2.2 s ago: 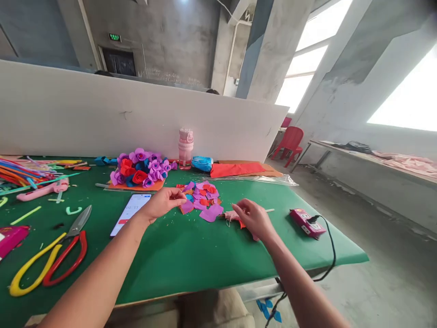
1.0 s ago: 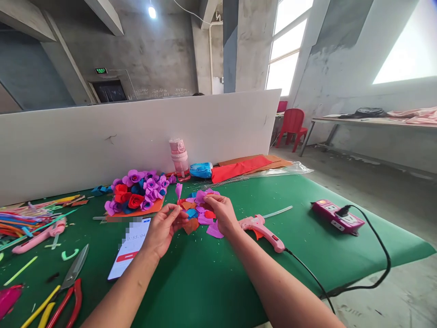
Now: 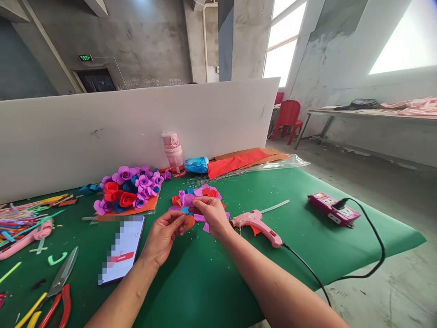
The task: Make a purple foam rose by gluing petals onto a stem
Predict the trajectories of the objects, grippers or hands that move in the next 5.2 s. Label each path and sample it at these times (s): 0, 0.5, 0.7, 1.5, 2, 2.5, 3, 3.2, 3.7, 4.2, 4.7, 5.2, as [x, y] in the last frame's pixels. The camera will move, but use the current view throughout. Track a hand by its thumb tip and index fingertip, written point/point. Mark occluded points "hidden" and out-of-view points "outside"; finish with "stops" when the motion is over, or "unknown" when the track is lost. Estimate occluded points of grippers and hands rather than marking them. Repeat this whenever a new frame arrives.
purple foam rose bud on a stem: [187, 201] [186, 202] [186, 201] [184, 202] [184, 202] [184, 203] [184, 203] [183, 203] [180, 202] [184, 198] [177, 206] [177, 206]
purple foam petal: [191, 201] [189, 203] [188, 202] [186, 202] [185, 202] [184, 203] [184, 203] [183, 203] [180, 202] [183, 198] [176, 206] [177, 206]
left hand: [188, 216]/[186, 216] [190, 217]/[189, 217] [190, 219]/[188, 218] [190, 219]/[189, 219] [189, 219]/[188, 218] [189, 219]/[189, 220] [189, 219]/[189, 220] [190, 218]/[189, 220] [185, 216]/[186, 215] [181, 213]/[184, 210] [176, 212]/[177, 211] [177, 212]/[177, 210]
right hand: [192, 201]/[192, 205] [189, 204]/[188, 210] [189, 204]/[187, 208] [188, 204]/[188, 209] [188, 203]/[183, 207] [187, 203]/[183, 207] [187, 202]/[183, 206] [186, 202]/[183, 207] [179, 214]/[180, 210] [181, 210]/[186, 204] [177, 219]/[181, 211] [177, 219]/[182, 213]

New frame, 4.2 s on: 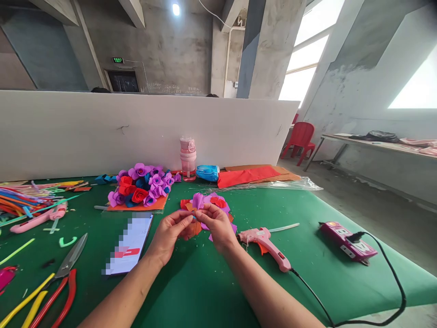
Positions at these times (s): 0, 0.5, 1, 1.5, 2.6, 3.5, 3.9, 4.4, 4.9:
purple foam rose bud on a stem: [198, 202] [190, 210] [191, 210] [189, 210] [194, 204] [193, 207] [189, 206] [186, 206] [186, 205]
purple foam petal: [198, 202] [191, 210] [192, 210] hidden hidden hidden hidden hidden hidden
right hand: [196, 214]/[199, 209] [191, 222]/[193, 215] [191, 222]/[193, 217] [190, 222]/[191, 221] [194, 216]/[196, 213] [192, 215]/[194, 217] [196, 217]/[192, 213] stops

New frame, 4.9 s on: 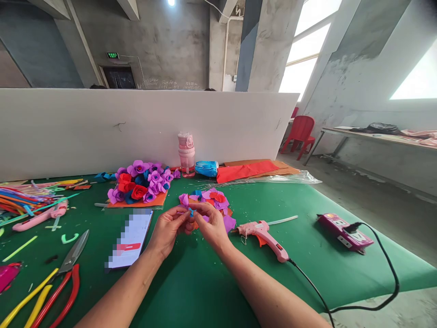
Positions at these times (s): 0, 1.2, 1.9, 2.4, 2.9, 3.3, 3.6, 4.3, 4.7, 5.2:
pink hot glue gun with black cord: [262, 232] [262, 232] [260, 231] [253, 208] [228, 204] [217, 211] [214, 210] stops
right hand: [195, 213]/[188, 207] [191, 208]/[189, 208] [273, 246]/[275, 245] [257, 220]/[250, 222] [228, 212]/[220, 219] [217, 225]/[213, 223] [217, 225]/[212, 219] stops

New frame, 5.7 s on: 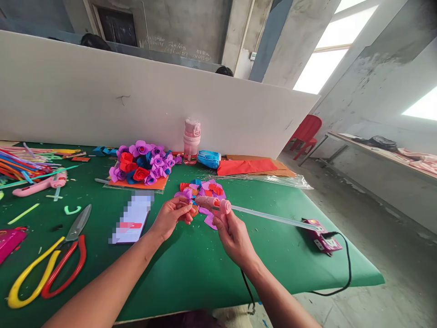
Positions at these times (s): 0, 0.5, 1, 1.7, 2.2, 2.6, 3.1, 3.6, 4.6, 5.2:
right hand: [217, 219]/[214, 215] [215, 220]/[215, 223] [216, 221]/[214, 219] [215, 223]/[215, 224] [216, 222]/[216, 224] [221, 220]/[218, 221] [217, 222]/[218, 227] [217, 220]/[218, 225] stops

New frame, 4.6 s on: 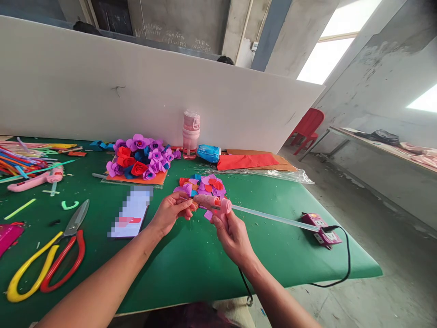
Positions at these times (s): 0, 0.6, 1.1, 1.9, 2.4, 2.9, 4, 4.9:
purple foam rose bud on a stem: [186, 190] [187, 190] [187, 190] [186, 189] [189, 193] [187, 187] [180, 177] [173, 183]
pink hot glue gun with black cord: [216, 204] [217, 201] [217, 202] [236, 208] [258, 217] [256, 214] [259, 215] [259, 215]
left hand: [194, 202]/[190, 200] [194, 202]/[191, 200] [194, 201]/[190, 200] [193, 200]/[190, 201] [192, 198]/[190, 199] [193, 198]/[189, 198] [183, 189]/[180, 190] [184, 192]/[180, 193]
right hand: [216, 217]/[215, 221] [216, 216]/[216, 219] [216, 216]/[215, 218] [234, 217]/[230, 221] [251, 219]/[254, 226] [256, 216]/[262, 221] [230, 168]/[228, 169] [212, 174]/[207, 174]

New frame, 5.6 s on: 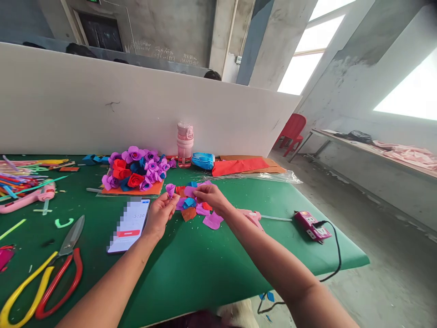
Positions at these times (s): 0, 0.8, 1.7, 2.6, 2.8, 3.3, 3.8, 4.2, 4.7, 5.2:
purple foam rose bud on a stem: [171, 190] [160, 185] [169, 192] [196, 211] hidden hidden hidden hidden hidden hidden
pink hot glue gun with black cord: [253, 217] [253, 217] [253, 217] [255, 220] [253, 218] [252, 226] [221, 233] [217, 236] stops
purple foam petal: [190, 191] [204, 191] [206, 190] [202, 233] [202, 239] [199, 239] stops
left hand: [180, 196]/[179, 200] [172, 194]/[170, 194] [188, 207]/[184, 206] [206, 227]/[200, 227] [206, 234]/[202, 237] [199, 233]/[198, 236] stops
right hand: [193, 191]/[192, 197] [208, 190]/[206, 194] [215, 196]/[211, 191] [262, 223]/[263, 223] [256, 228]/[259, 227] [257, 229]/[247, 237] [227, 245]/[219, 237] [223, 247]/[218, 243] stops

